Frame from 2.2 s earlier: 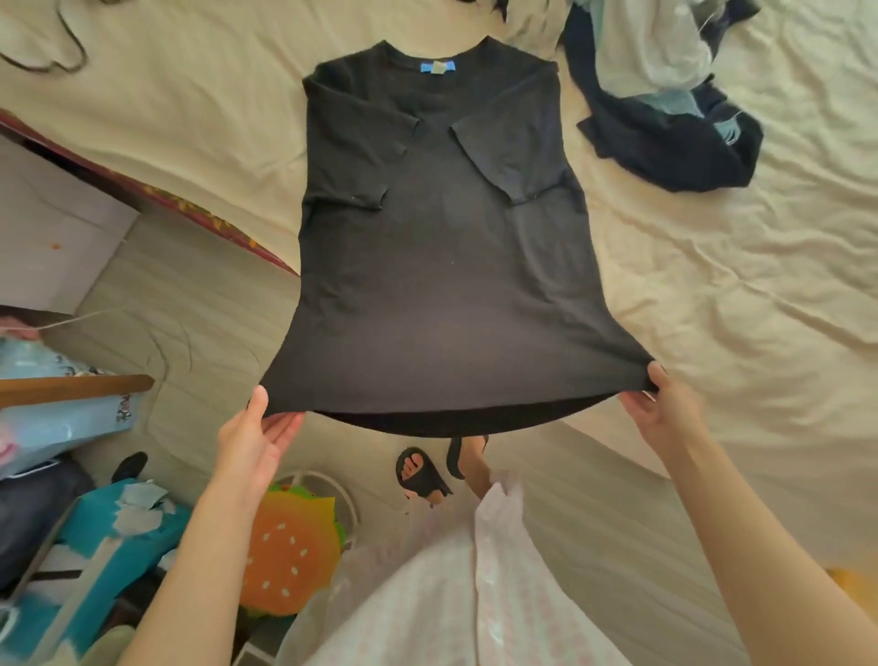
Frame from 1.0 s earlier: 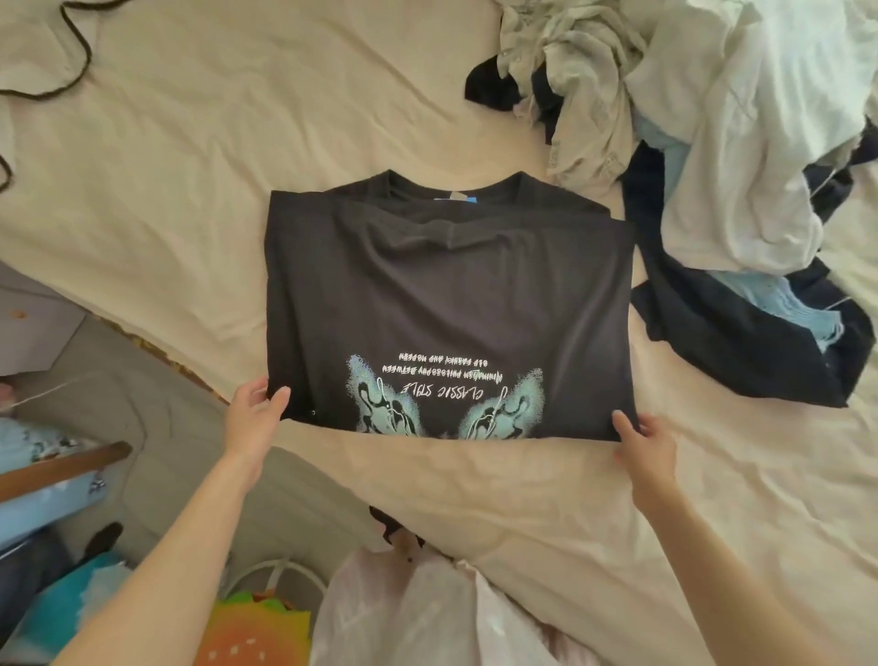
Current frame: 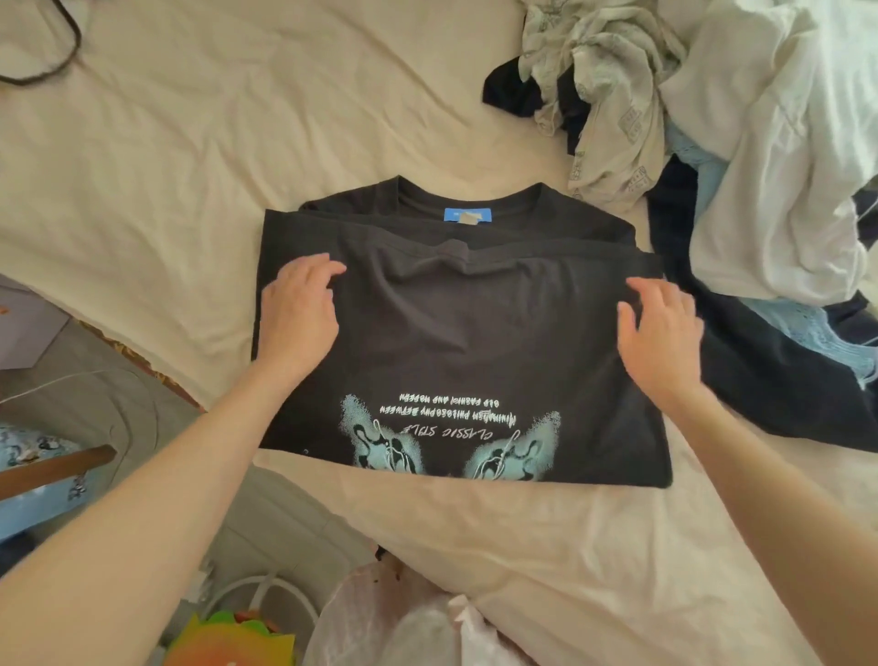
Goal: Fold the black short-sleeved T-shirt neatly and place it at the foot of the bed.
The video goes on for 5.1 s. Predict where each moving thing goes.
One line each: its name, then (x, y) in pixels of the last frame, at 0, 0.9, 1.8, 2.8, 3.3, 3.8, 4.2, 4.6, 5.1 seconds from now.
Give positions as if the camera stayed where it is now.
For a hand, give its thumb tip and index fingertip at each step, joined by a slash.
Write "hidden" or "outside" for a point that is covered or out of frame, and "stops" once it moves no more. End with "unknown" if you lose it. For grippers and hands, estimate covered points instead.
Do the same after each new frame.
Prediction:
black butterfly-print T-shirt: (462, 343) (467, 330) (454, 319) (448, 388) (560, 377) (566, 369) (568, 367) (562, 364) (584, 501)
left hand: (321, 289)/(333, 260) (288, 198)/(285, 196) (251, 391)/(228, 385) (244, 395)/(242, 407) (596, 501)/(602, 472) (472, 491)/(496, 442) (462, 500)/(474, 496) (463, 459)/(447, 444) (485, 624)/(482, 627)
right hand: (627, 302)/(635, 280) (670, 247)/(672, 246) (649, 432)/(671, 415) (572, 520)/(594, 483) (687, 473)/(639, 459) (640, 452)/(682, 479) (640, 471)/(666, 495) (624, 469)/(628, 469) (669, 634)/(663, 618)

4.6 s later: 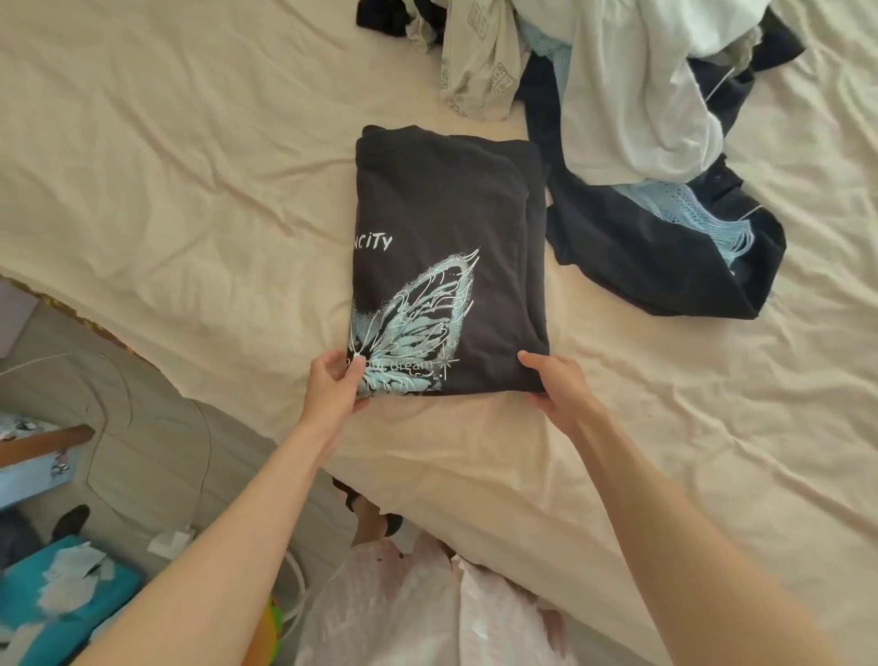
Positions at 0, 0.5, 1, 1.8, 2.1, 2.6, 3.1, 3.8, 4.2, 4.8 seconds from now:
black butterfly-print T-shirt: (449, 264) (461, 371) (458, 311) (455, 314) (458, 316) (481, 425) outside outside outside outside
left hand: (361, 360)/(352, 351) (370, 489)/(369, 492) (348, 261)/(351, 258) (367, 305)/(347, 293) (379, 314)/(376, 303) (372, 447)/(368, 419) outside outside outside outside
right hand: (517, 358)/(521, 358) (541, 484)/(541, 475) (584, 264)/(570, 262) (542, 320)/(558, 321) (531, 308)/(535, 311) (603, 469)/(596, 437) outside outside outside outside

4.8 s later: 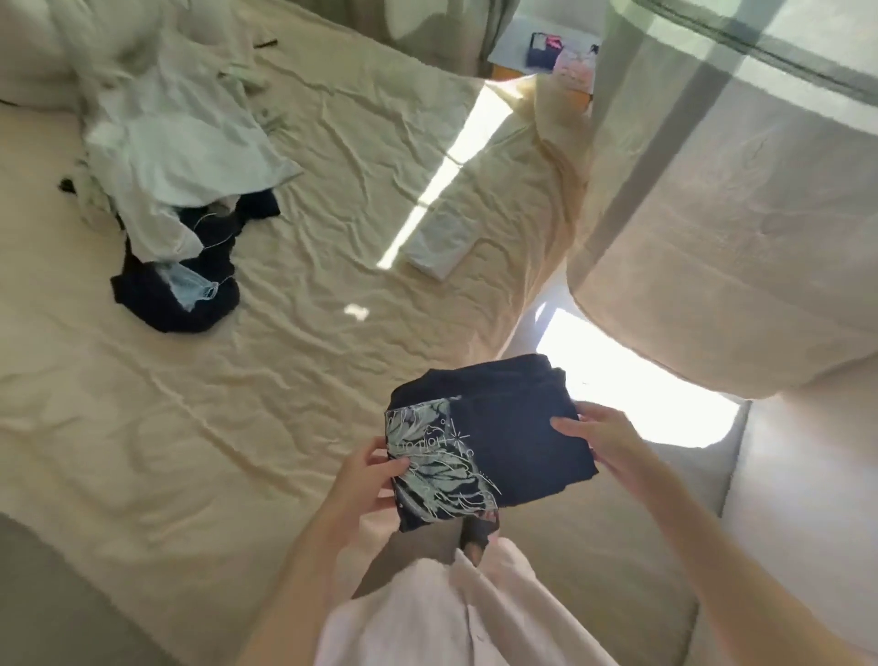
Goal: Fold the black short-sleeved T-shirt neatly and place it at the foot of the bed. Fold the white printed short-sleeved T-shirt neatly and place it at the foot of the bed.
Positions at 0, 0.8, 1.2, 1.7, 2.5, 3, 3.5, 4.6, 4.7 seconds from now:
black butterfly-print T-shirt: (487, 439) (394, 324) (386, 317) stops
left hand: (406, 464)/(402, 449) (352, 345)/(344, 347) (370, 334)/(350, 338) (382, 341)/(328, 336) outside outside outside (20, 316)/(31, 286) (34, 322)/(47, 294)
right hand: (551, 424)/(547, 416) (411, 268)/(410, 271) (423, 258)/(423, 260) (397, 241)/(358, 211) outside outside outside (114, 222)/(132, 204) (133, 218)/(152, 194)

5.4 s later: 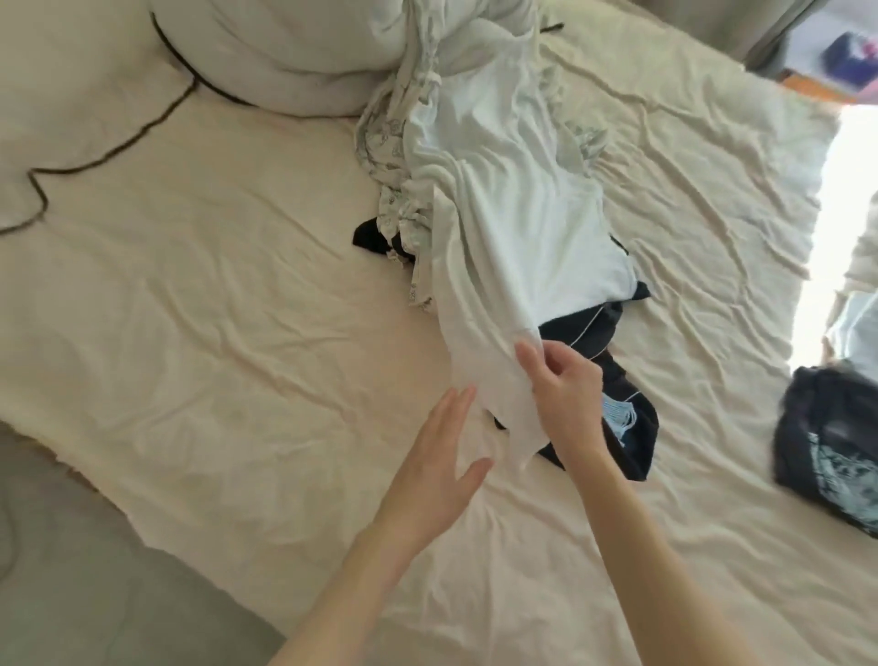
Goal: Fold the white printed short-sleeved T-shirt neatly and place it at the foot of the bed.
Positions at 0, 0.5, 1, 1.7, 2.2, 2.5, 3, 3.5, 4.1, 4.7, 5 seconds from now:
white bear-print T-shirt: (510, 240) (484, 301) (295, 423) (395, 329) (307, 490) (357, 452) (296, 447) (432, 459) (357, 524) (358, 533) (444, 452)
left hand: (492, 455)/(478, 382) (550, 563)/(463, 296) unknown
right hand: (518, 341)/(537, 380) (481, 307)/(457, 513) unknown

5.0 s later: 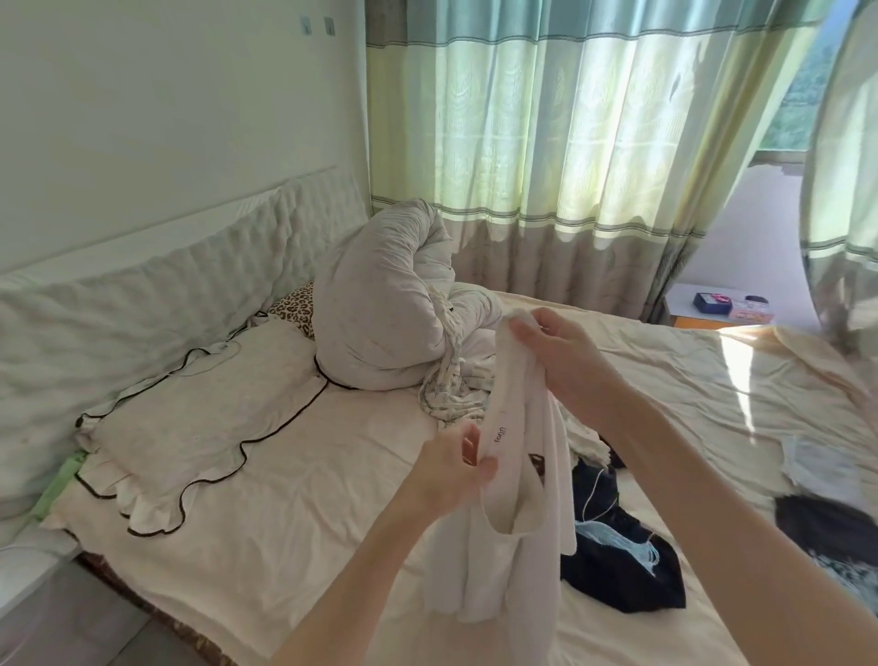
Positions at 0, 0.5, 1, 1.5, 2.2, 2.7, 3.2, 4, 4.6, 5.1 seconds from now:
white bear-print T-shirt: (508, 501) (448, 448) (448, 431) (473, 435) (484, 439) (500, 446) (498, 582) outside (402, 572) (409, 576)
left hand: (494, 459)/(487, 454) (335, 311)/(345, 308) (297, 297)/(300, 298) (303, 282)/(311, 276) (336, 321)/(333, 326) (291, 345)/(300, 346) (318, 453)/(299, 450) outside (305, 457)/(298, 462) (313, 484)/(311, 462)
right hand: (504, 322)/(505, 334) (556, 285)/(545, 283) (550, 276)/(546, 294) (529, 313)/(537, 322) (577, 267)/(571, 267) (562, 277)/(546, 278) (603, 339)/(589, 347) (760, 559)/(733, 542) (461, 420)/(460, 429) (434, 457)/(441, 442)

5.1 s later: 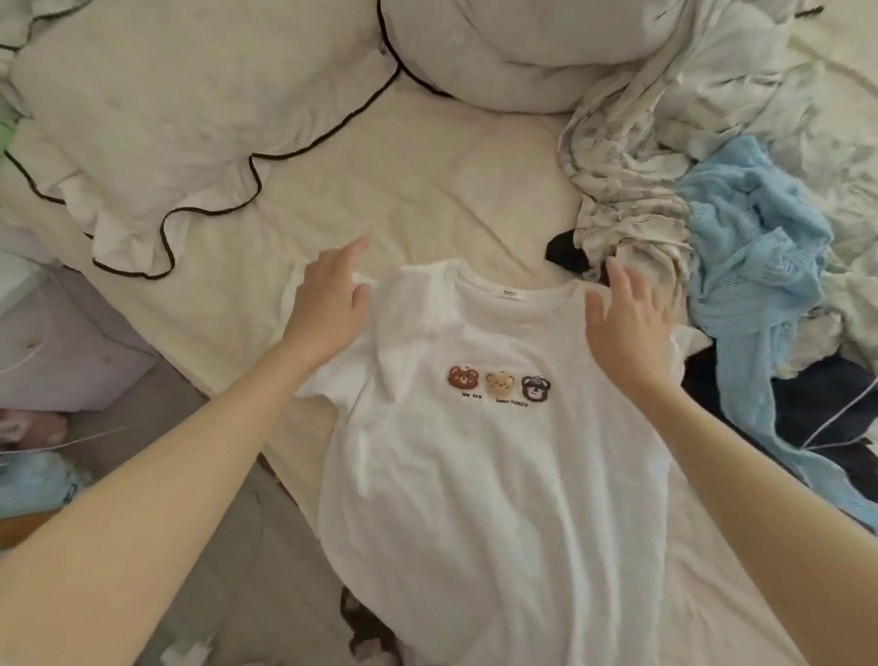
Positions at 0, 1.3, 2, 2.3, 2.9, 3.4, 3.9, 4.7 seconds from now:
white bear-print T-shirt: (501, 467) (468, 436) (445, 432) (466, 444) (478, 463) (489, 466) (501, 469) (557, 476)
left hand: (359, 282)/(357, 237) (267, 286)/(260, 261) (246, 272)/(237, 274) (227, 294)/(234, 266) (459, 478)/(471, 442) (476, 478)/(477, 440) (492, 452)/(488, 427) (754, 368)/(726, 350)
right hand: (597, 290)/(615, 259) (371, 402)/(394, 366) (248, 404)/(245, 378) (243, 440)/(237, 410) (681, 495)/(671, 499) (647, 422)/(623, 423) (727, 460)/(700, 456) (771, 488)/(801, 500)

